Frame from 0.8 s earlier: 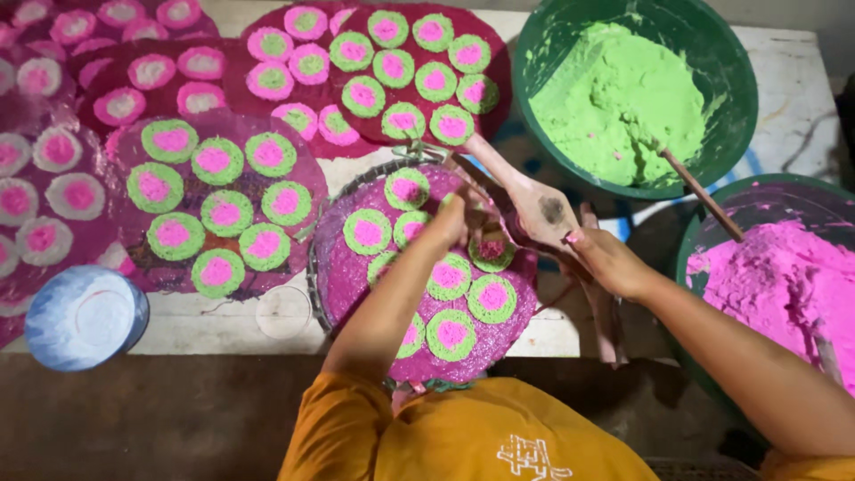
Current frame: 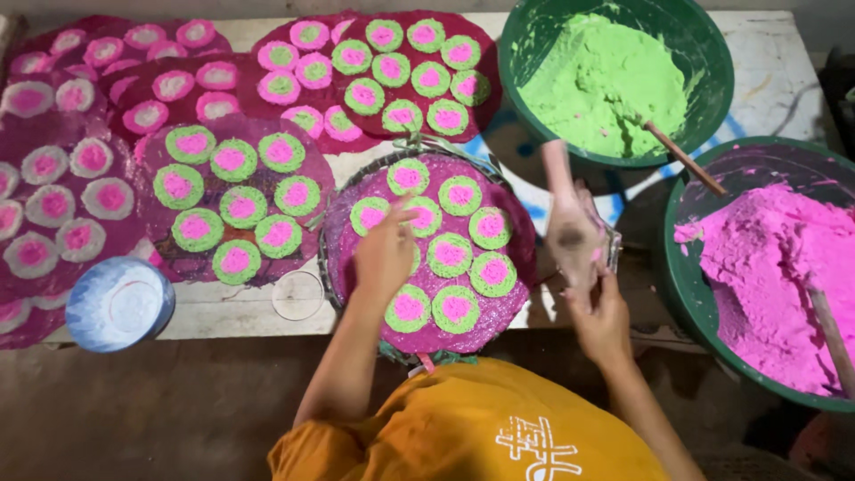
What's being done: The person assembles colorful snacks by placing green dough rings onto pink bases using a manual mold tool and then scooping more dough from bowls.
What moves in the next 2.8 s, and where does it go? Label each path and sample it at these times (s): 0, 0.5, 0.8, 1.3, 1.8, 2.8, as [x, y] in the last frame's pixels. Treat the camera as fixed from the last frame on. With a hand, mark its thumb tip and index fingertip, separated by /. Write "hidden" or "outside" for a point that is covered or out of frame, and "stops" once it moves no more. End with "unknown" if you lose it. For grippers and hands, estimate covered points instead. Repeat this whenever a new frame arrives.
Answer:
wooden dough press with brass cylinder: [573, 238] [568, 228] [554, 217] [550, 222] [561, 222] [561, 222]
left hand: [408, 231]/[415, 203] [314, 293]/[311, 282] [332, 282]/[323, 265] [342, 262]/[323, 248] [341, 257]/[335, 252] [361, 246]/[350, 227]
right hand: [568, 288]/[591, 259] [559, 279]/[591, 241] [544, 267]/[572, 229] [514, 265]/[522, 238] [518, 205]/[518, 183] [509, 191]/[513, 183]

